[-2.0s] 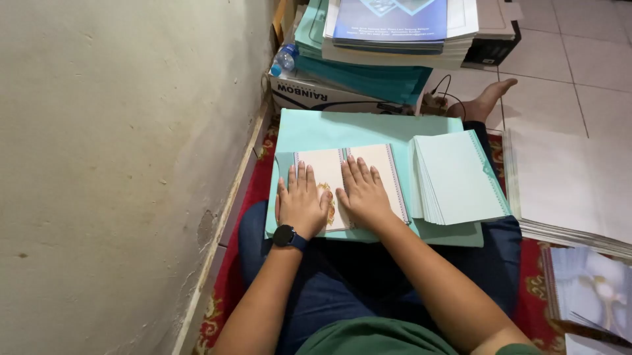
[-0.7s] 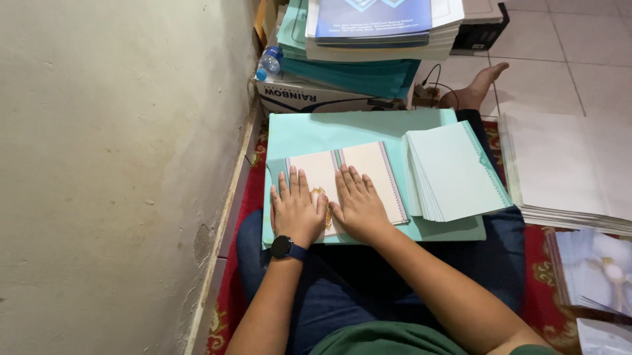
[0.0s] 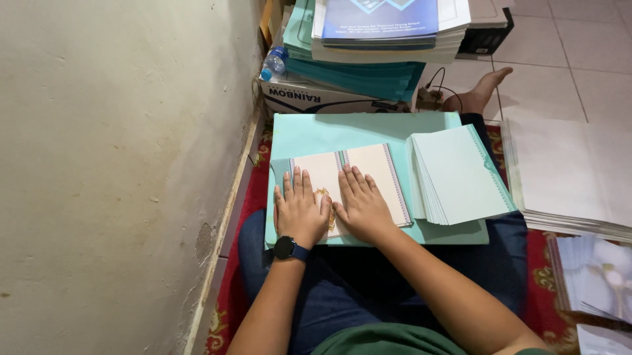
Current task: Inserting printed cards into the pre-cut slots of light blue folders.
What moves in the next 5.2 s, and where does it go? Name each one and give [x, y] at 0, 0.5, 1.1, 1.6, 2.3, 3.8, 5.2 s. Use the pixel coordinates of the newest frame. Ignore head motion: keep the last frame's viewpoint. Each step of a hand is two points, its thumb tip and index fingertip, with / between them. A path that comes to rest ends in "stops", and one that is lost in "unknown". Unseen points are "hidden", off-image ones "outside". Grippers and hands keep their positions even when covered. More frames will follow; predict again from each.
left hand: [326, 196]/[306, 173] [326, 198]/[304, 173] [323, 177]/[297, 159] [328, 200]/[307, 178] [327, 201]/[308, 177] [323, 185]/[312, 164] [322, 188]/[313, 165]
right hand: [332, 204]/[340, 175] [328, 185]/[334, 160] [338, 197]/[339, 172] [334, 183]/[338, 159] [328, 198]/[331, 170] [340, 198]/[334, 175] [339, 190]/[337, 166]

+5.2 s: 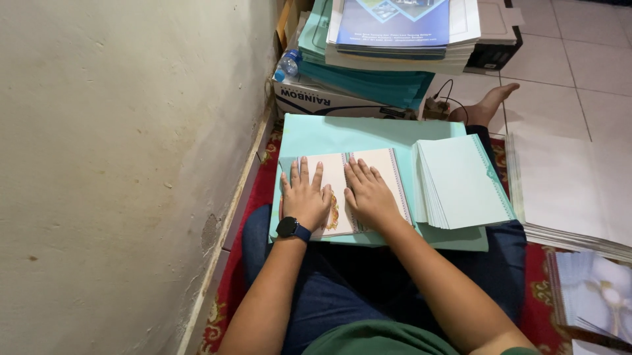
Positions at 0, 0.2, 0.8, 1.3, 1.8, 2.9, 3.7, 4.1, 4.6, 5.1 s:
cream and teal printed card with light blue inside: [463, 181] [463, 181] [463, 181] [463, 181] [463, 181] [463, 181] [463, 181] [463, 181] [461, 180] [363, 194]
left hand: [328, 186]/[320, 164] [329, 186]/[320, 165] [328, 182]/[318, 161] [335, 200]/[327, 177] [334, 199]/[326, 175] [336, 158]/[312, 140] [339, 201]/[327, 176] [337, 201]/[325, 174] [335, 203]/[322, 176] [330, 188]/[323, 214]
right hand: [344, 190]/[344, 166] [346, 192]/[345, 170] [348, 192]/[346, 170] [343, 179]/[344, 157] [363, 180]/[373, 160] [352, 209]/[351, 184] [374, 228]/[369, 214] [475, 204]/[505, 187] [482, 207]/[505, 193] [343, 232]/[335, 220]

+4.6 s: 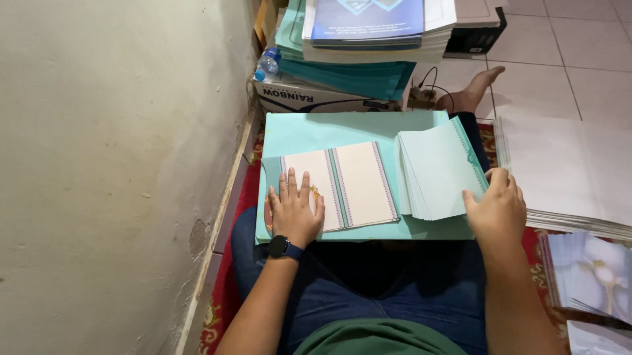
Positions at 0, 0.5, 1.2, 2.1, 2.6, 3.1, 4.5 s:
cream and teal printed card with light blue inside: [443, 168] [346, 188] [337, 184] stops
left hand: [320, 198]/[307, 172] [312, 184]/[308, 210] [305, 192]/[293, 198] [303, 192]/[293, 195] [303, 192]/[292, 196] [303, 191]/[291, 195] [317, 192]/[299, 172]
right hand: [466, 194]/[489, 178] [327, 227]/[318, 216] [337, 210]/[335, 198] [344, 204]/[346, 191] [347, 203]/[345, 192] [344, 198]/[347, 195] [339, 187]/[328, 162]

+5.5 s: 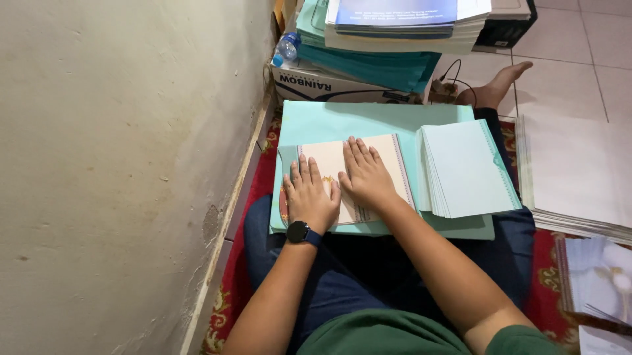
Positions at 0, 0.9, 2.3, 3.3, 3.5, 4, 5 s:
left hand: [335, 184]/[311, 161] [336, 184]/[312, 159] [335, 167]/[307, 146] [337, 181]/[308, 155] [335, 167]/[302, 145] [332, 169]/[302, 146] [337, 182]/[320, 158]
right hand: [339, 173]/[345, 146] [342, 196]/[349, 168] [349, 189]/[351, 163] [345, 192]/[350, 166] [347, 201]/[353, 172] [340, 182]/[347, 155] [343, 196]/[351, 168]

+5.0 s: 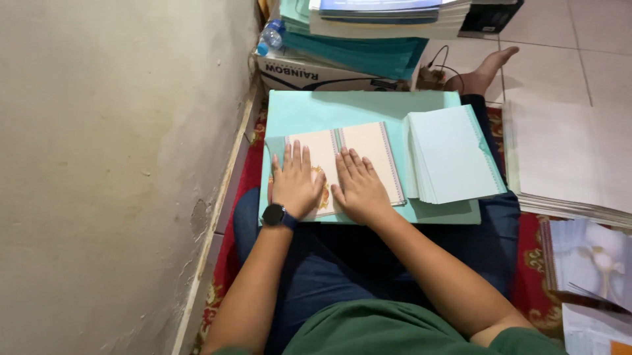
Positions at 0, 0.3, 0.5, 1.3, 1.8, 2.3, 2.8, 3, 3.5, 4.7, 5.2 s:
cream and teal printed card with light blue inside: [455, 154] [455, 154] [455, 154] [455, 154] [455, 154] [455, 154] [455, 154] [455, 154] [455, 154] [450, 153] [365, 173]
left hand: [324, 172]/[306, 148] [308, 175]/[297, 153] [303, 169]/[288, 144] [302, 169]/[286, 143] [302, 168]/[283, 144] [320, 181]/[303, 158] [325, 170]/[298, 145] [325, 171]/[299, 146] [325, 171]/[299, 146] [319, 170]/[298, 145] [311, 157]/[316, 177]
right hand: [330, 186]/[337, 158] [332, 188]/[338, 158] [331, 187]/[337, 159] [321, 177]/[330, 149] [341, 173]/[341, 149] [347, 181]/[339, 157] [345, 177]/[338, 155] [337, 158]/[332, 138] [341, 179]/[339, 155] [466, 170]/[493, 146] [320, 207]/[313, 186]

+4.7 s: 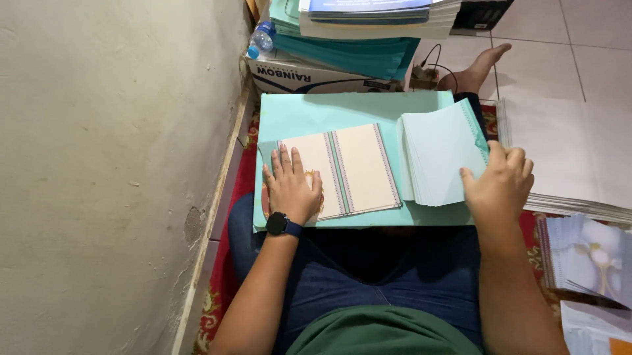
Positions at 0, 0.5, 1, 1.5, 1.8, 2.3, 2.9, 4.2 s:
cream and teal printed card with light blue inside: [447, 153] [363, 176] [335, 173] stops
left hand: [316, 173]/[293, 148] [307, 161]/[313, 180] [286, 171]/[284, 171] [286, 168]/[283, 171] [286, 167]/[284, 171] [285, 167]/[283, 171] [305, 181]/[277, 164] [320, 184]/[296, 160]
right hand: [464, 170]/[491, 145] [317, 212]/[309, 191] [348, 187]/[348, 173] [352, 192]/[352, 180] [353, 192]/[350, 179] [341, 180]/[341, 167] [341, 179]/[327, 157] [333, 163]/[326, 138]

